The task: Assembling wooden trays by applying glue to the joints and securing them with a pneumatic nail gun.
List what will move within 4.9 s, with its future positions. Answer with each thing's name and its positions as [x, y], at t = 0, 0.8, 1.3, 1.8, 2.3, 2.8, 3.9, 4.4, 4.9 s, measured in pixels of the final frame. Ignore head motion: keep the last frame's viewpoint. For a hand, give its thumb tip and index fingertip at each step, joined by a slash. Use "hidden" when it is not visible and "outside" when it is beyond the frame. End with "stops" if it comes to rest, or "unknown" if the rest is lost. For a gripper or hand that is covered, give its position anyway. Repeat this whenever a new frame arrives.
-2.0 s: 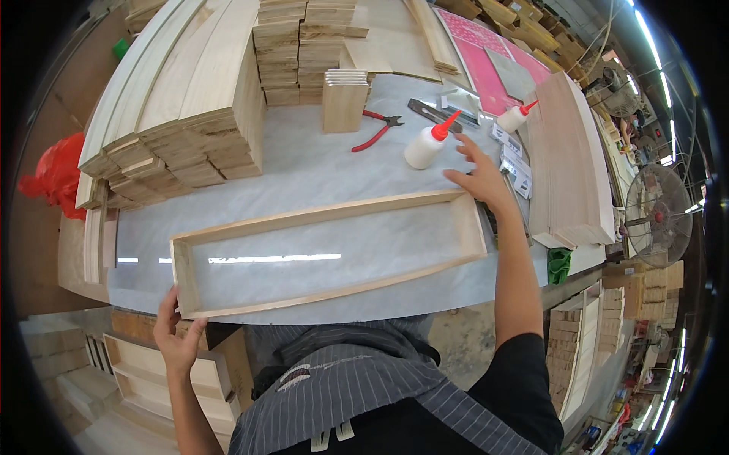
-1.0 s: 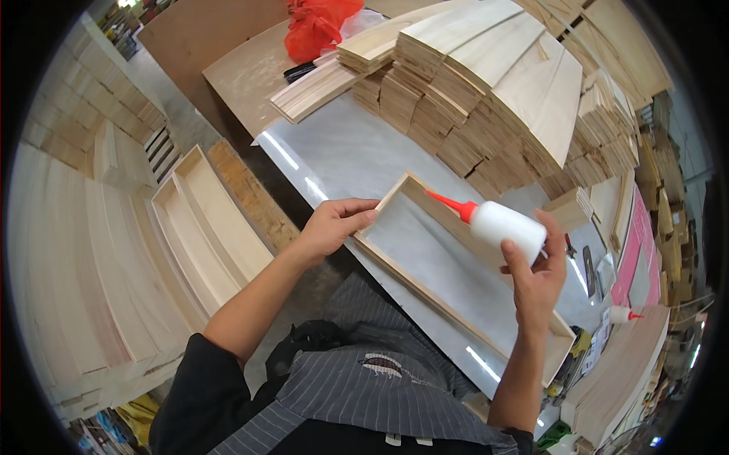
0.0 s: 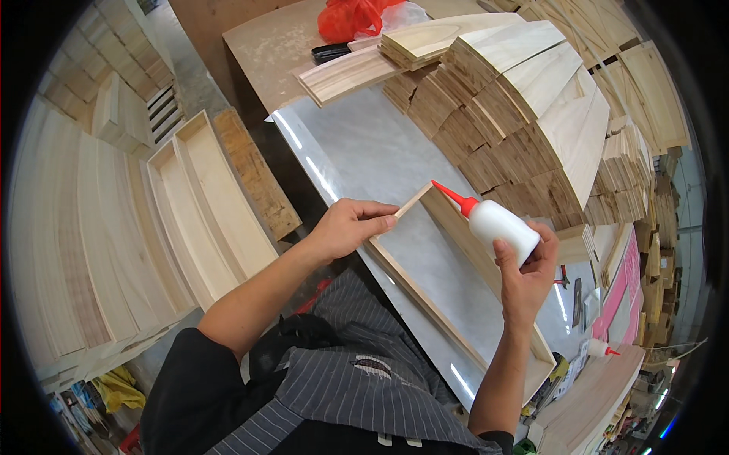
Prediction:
white glue bottle with red nozzle: [499, 230] [516, 271] [530, 317] [537, 353] [540, 375] [541, 388] [546, 412] stops
rectangular wooden tray frame: [465, 290] [455, 289] [445, 287] [436, 278] [439, 284] stops
left hand: [394, 221]/[397, 212] [387, 218]/[392, 209] [378, 211]/[381, 203] [367, 203]/[370, 195] [360, 195]/[364, 188] [356, 189]/[362, 185] unknown
right hand: [498, 241]/[527, 224] [514, 281]/[540, 270] [524, 326]/[550, 319] [531, 362]/[552, 358] [536, 381]/[553, 380] [537, 394]/[551, 394] [539, 423]/[547, 427] [539, 416]/[548, 420] [539, 412]/[548, 415]

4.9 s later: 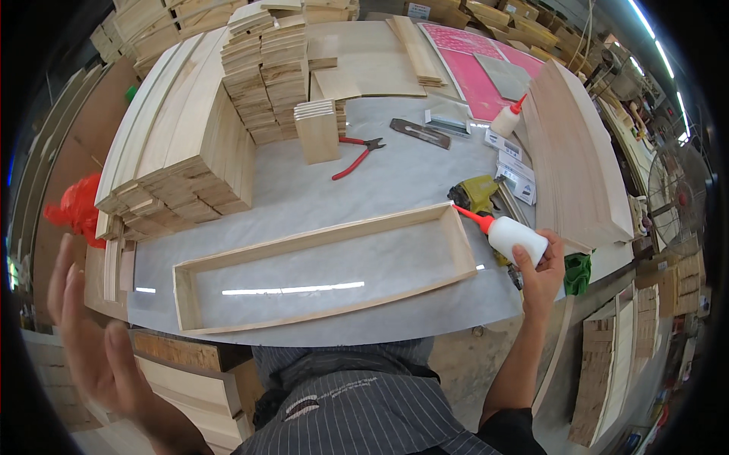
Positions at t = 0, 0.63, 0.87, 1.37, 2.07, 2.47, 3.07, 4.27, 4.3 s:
white glue bottle with red nozzle: [515, 240] [528, 285] [532, 302] [522, 318] [111, 311] [112, 322] [113, 355] [218, 349] [228, 348]
rectangular wooden tray frame: [325, 271] [325, 271] [325, 271] [325, 271] [336, 257] [333, 257] hidden [316, 266] [316, 266]
left hand: [105, 337]/[75, 274] [155, 295]/[156, 292] [159, 293]/[164, 291] [168, 307]/[179, 302] [225, 327]/[202, 298] [225, 326]/[203, 298] unknown
right hand: [516, 246]/[536, 232] [523, 290]/[544, 278] [525, 306]/[548, 293] [534, 319]/[556, 297] [226, 248]/[239, 215] [226, 261]/[237, 228] [231, 301]/[239, 264] [337, 323]/[347, 283] [343, 323]/[353, 283]

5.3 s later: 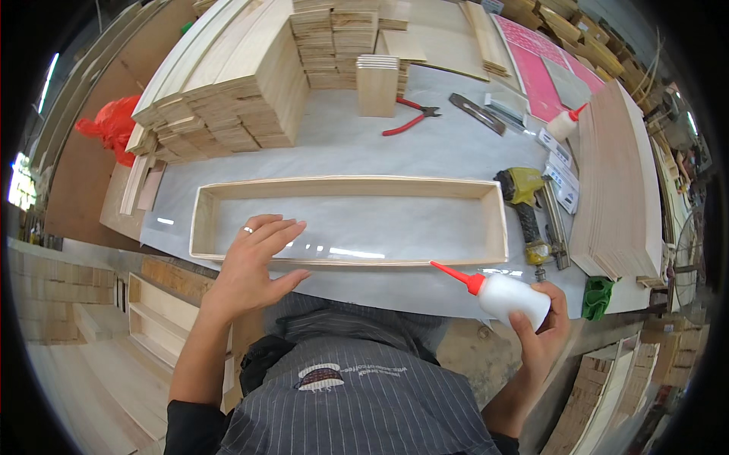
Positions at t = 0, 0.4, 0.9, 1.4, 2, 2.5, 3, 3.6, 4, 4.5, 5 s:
white glue bottle with red nozzle: [510, 299] [543, 306] [583, 295] [491, 129] [472, 137] stops
rectangular wooden tray frame: [347, 221] [347, 221] [347, 221] [347, 221] [347, 221] [347, 221] [347, 221] [434, 279] [421, 242] [413, 235] [405, 233]
thin pinkish plywood panel: [636, 171] [636, 171] [636, 171] [636, 171] [635, 166] [360, 93] [334, 216] [371, 218] [369, 219] [366, 217] [360, 216]
left hand: [301, 276]/[303, 225] [313, 279]/[319, 229] [303, 270]/[310, 260] [287, 274]/[289, 255] [291, 236]/[289, 194] [415, 293]/[498, 179] [354, 303]/[390, 201] [387, 280]/[430, 204] [377, 280]/[416, 203] stops
right hand: [511, 314]/[537, 287] [543, 317]/[564, 298] [592, 303]/[588, 286] [479, 138]/[491, 121] [629, 207]/[655, 197] [483, 275]/[529, 215] [467, 275]/[487, 239] [450, 287]/[477, 253] [447, 283]/[469, 250] [443, 284]/[464, 252] [441, 282]/[463, 247]

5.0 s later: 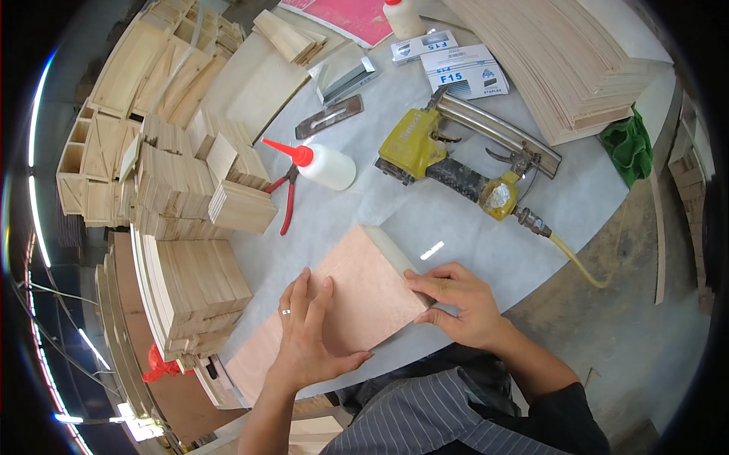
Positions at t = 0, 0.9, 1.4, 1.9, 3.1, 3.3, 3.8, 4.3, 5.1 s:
yellow pneumatic nail gun: [447, 157] [447, 157] [455, 137] [442, 192] [461, 283] [462, 281] [448, 325] stops
left hand: [364, 357]/[333, 281] [390, 337]/[360, 263] [402, 323]/[370, 254] [412, 317]/[378, 249] [412, 314]/[377, 248] [413, 315]/[378, 248] [404, 314]/[373, 247] [406, 315]/[375, 244] [349, 353]/[311, 295]
right hand: [419, 322]/[408, 280] [424, 324]/[416, 280] [462, 173]/[451, 106] [457, 224]/[460, 181] [483, 311]/[484, 268] [485, 308]/[489, 270] [473, 355]/[476, 320] [468, 357]/[475, 327] [468, 354]/[468, 304]

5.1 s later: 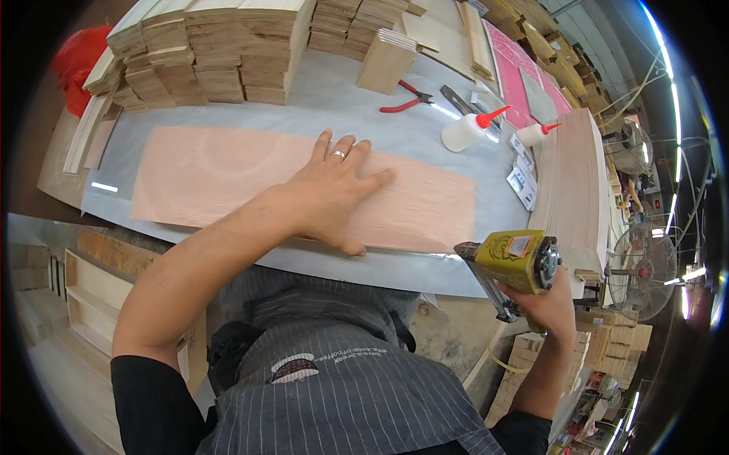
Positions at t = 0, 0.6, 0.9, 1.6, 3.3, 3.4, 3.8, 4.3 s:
yellow pneumatic nail gun: [510, 264] [501, 266] [502, 259] [447, 239] [373, 201] [343, 199] [370, 180] [285, 179]
left hand: [350, 243]/[388, 171] [348, 244]/[388, 176] [349, 245]/[389, 176] [307, 229]/[326, 143] unknown
right hand: [501, 289]/[511, 263] [492, 291]/[502, 267] [494, 286]/[505, 258] [443, 281]/[450, 243] [387, 256]/[399, 237] [369, 252]/[382, 230] [369, 235]/[373, 188] [294, 228]/[303, 180]

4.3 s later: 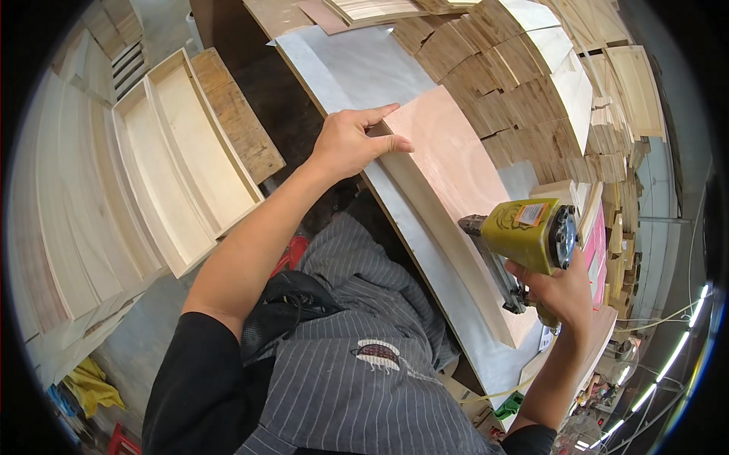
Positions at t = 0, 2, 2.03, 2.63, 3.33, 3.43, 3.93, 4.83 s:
yellow pneumatic nail gun: [522, 239] [502, 195] [506, 195] [502, 177] [521, 140] [532, 145] [540, 181] [560, 242]
left hand: [410, 147]/[393, 112] [410, 192]/[398, 164] [412, 196]/[395, 173] [418, 194]/[392, 178] [414, 196]/[398, 170] [413, 194]/[400, 167] [415, 180]/[408, 155] [449, 270]/[503, 233]
right hand: [510, 269]/[522, 246] [490, 223]/[499, 193] [493, 222]/[503, 191] [493, 213]/[500, 175] [515, 166]/[521, 150] [522, 170]/[528, 155] [532, 205]/[537, 187] [548, 262]/[558, 247]

